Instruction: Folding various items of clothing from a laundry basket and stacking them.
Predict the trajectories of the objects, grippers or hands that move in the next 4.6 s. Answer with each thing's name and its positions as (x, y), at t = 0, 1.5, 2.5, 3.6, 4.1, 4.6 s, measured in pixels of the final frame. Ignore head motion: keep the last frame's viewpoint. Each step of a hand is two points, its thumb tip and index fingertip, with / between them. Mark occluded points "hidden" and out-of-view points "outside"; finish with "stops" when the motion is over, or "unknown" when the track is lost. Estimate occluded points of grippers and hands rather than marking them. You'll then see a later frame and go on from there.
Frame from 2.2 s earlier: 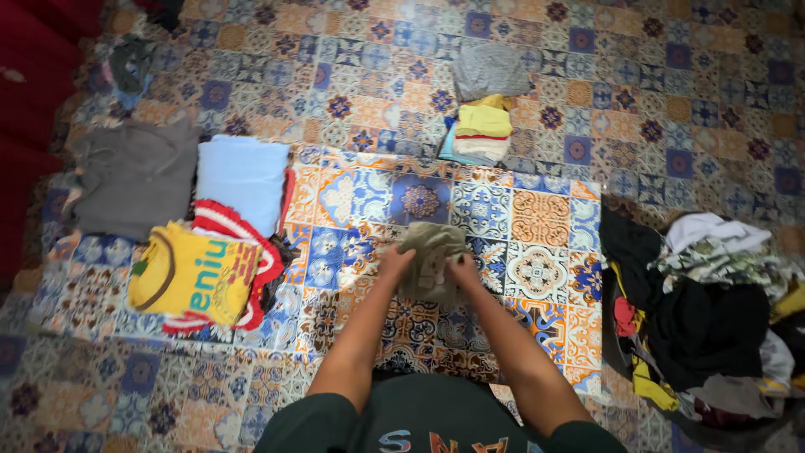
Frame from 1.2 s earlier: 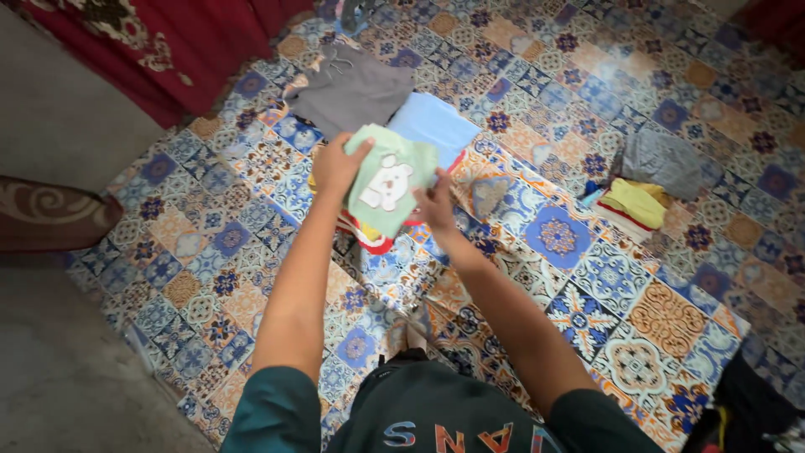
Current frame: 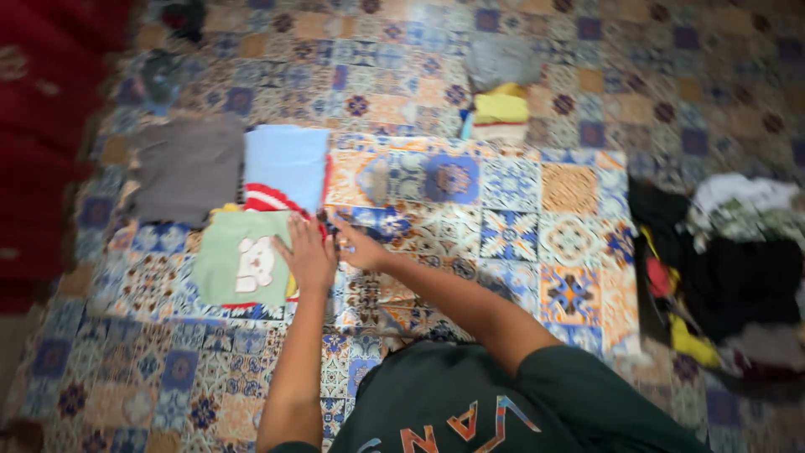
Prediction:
black sweatpants: (727, 279) (727, 279) (729, 254) (713, 274) (685, 262) (724, 261)
left hand: (329, 235)/(309, 214) (652, 257)/(670, 233) (699, 288)/(730, 260) (722, 286)/(728, 273) (686, 265)/(694, 259) (782, 280)/(800, 278)
right hand: (339, 255)/(332, 218) (659, 265)/(694, 239) (713, 283)/(758, 261) (720, 305)/(743, 293) (746, 249)/(779, 241) (770, 282)/(766, 279)

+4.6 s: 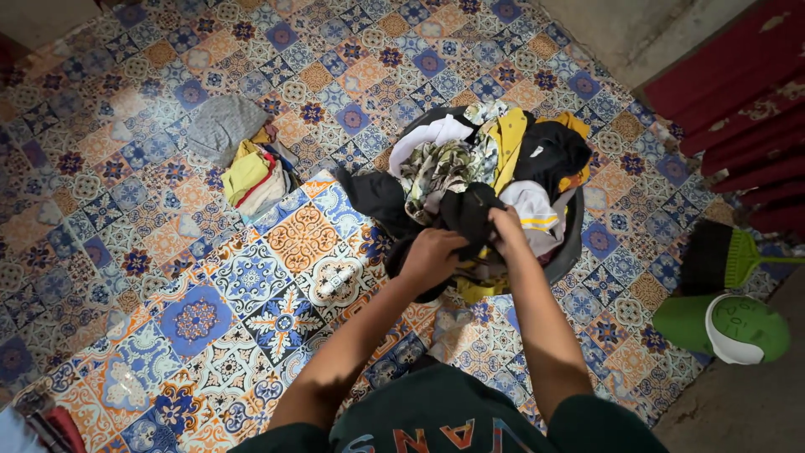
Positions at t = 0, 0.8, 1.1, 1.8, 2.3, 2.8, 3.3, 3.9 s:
black sweatpants: (447, 226) (354, 251) (275, 330) (279, 334) (276, 347) (261, 368) (243, 392) (270, 372)
left hand: (454, 257)/(464, 245) (291, 282)/(292, 287) (227, 339)/(224, 334) (176, 399)/(173, 392) (149, 343)/(150, 331) (140, 404)/(131, 418) (213, 389)/(199, 373) (331, 428)/(339, 407)
right hand: (490, 215)/(491, 207) (402, 222)/(438, 145) (302, 264)/(316, 231) (342, 336)/(326, 276) (294, 390)/(304, 355) (253, 442)/(250, 425) (262, 306)/(264, 319) (236, 392)/(196, 376)

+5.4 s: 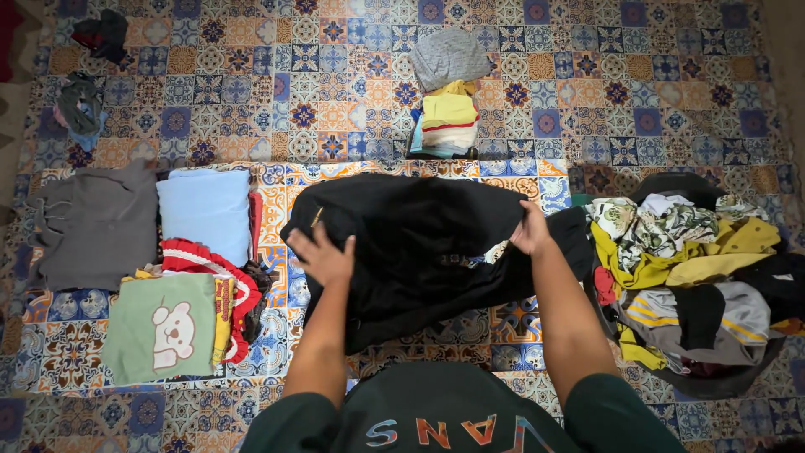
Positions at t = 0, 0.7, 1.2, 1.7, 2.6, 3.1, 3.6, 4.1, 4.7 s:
black sweatpants: (415, 249) (408, 245) (396, 239) (404, 232) (391, 242) (392, 248) (389, 254) (388, 250) (388, 247)
left hand: (354, 240)/(321, 221) (301, 226)/(283, 227) (278, 222)/(249, 227) (408, 247)/(393, 213) (395, 295)/(390, 283) (392, 307)/(387, 301) (415, 324)/(409, 302) stops
right hand: (519, 199)/(501, 199) (523, 194)/(509, 197) (552, 187)/(546, 188) (505, 184)/(491, 196) (514, 187)/(517, 185) (519, 220)/(527, 221) (516, 216)/(522, 218) (514, 225)/(518, 214) (504, 220)/(504, 216)

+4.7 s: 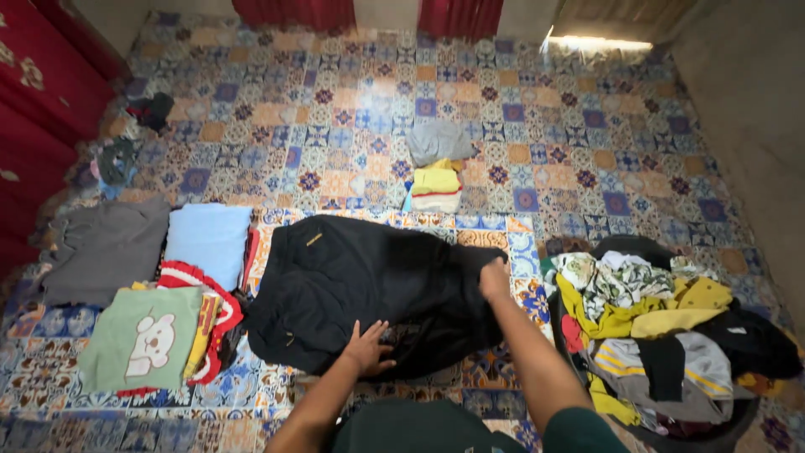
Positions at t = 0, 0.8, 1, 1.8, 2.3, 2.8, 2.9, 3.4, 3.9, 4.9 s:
black sweatpants: (374, 292) (372, 293) (374, 297) (376, 302) (368, 304) (371, 301) (374, 301) (376, 304) (374, 306) (394, 303)
left hand: (394, 366)/(392, 348) (395, 366)/(392, 349) (393, 362)/(392, 334) (381, 355)/(379, 319) (379, 357)/(376, 322) (380, 359)/(379, 322) (380, 359)/(378, 322) (382, 356)/(378, 321) (381, 361)/(377, 324) (272, 337)/(263, 354)
right hand: (484, 276)/(484, 273) (476, 290)/(478, 286) (476, 293)/(477, 283) (557, 287)/(552, 285) (504, 295)/(506, 289) (503, 291)/(507, 296) (520, 280)/(519, 280) (513, 305)/(514, 311) (509, 307)/(510, 304) (488, 353)/(485, 338)

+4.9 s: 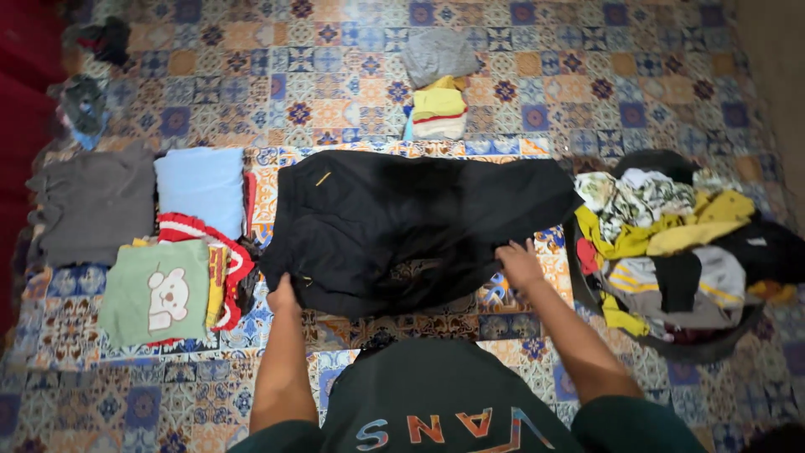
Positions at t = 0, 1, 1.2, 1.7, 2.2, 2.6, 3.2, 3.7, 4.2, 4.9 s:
black sweatpants: (405, 229) (415, 204) (416, 204) (415, 211) (411, 215) (415, 210) (406, 201) (386, 211) stops
left hand: (287, 271)/(281, 287) (268, 180)/(243, 200) (269, 180)/(242, 197) (255, 190)/(234, 201) (256, 190)/(236, 202) (256, 191)/(236, 202) (315, 201)/(275, 194) (274, 221)/(248, 218) (380, 231)/(363, 200) (364, 258)/(369, 247)
right hand: (501, 269)/(498, 255) (574, 194)/(568, 188) (580, 210)/(573, 204) (532, 242)/(552, 258) (527, 249)/(541, 254) (576, 225)/(576, 234) (535, 194)/(559, 187) (512, 217)/(537, 211) (503, 207)/(500, 201) (525, 208)/(538, 202)

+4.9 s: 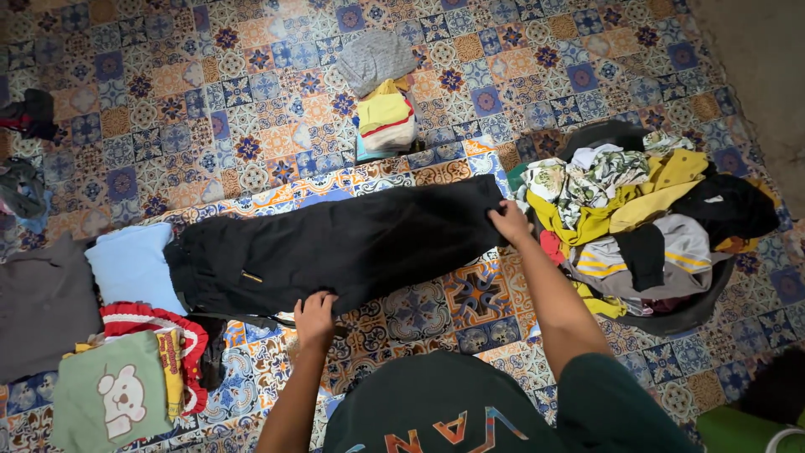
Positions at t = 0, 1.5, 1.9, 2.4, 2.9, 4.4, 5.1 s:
black sweatpants: (340, 249) (345, 260) (336, 262) (353, 255) (320, 266) (325, 260) (364, 252)
left hand: (330, 307)/(334, 294) (378, 311)/(389, 284) (377, 301)/(384, 281) (394, 301)/(406, 283) (327, 246)/(352, 242) (376, 266)/(363, 237) (375, 288)/(349, 267)
right hand: (488, 213)/(501, 203) (450, 218)/(461, 205) (427, 274)/(425, 296) (485, 221)/(477, 217) (394, 252)/(394, 221) (398, 242)/(408, 213) (447, 211)/(448, 202)

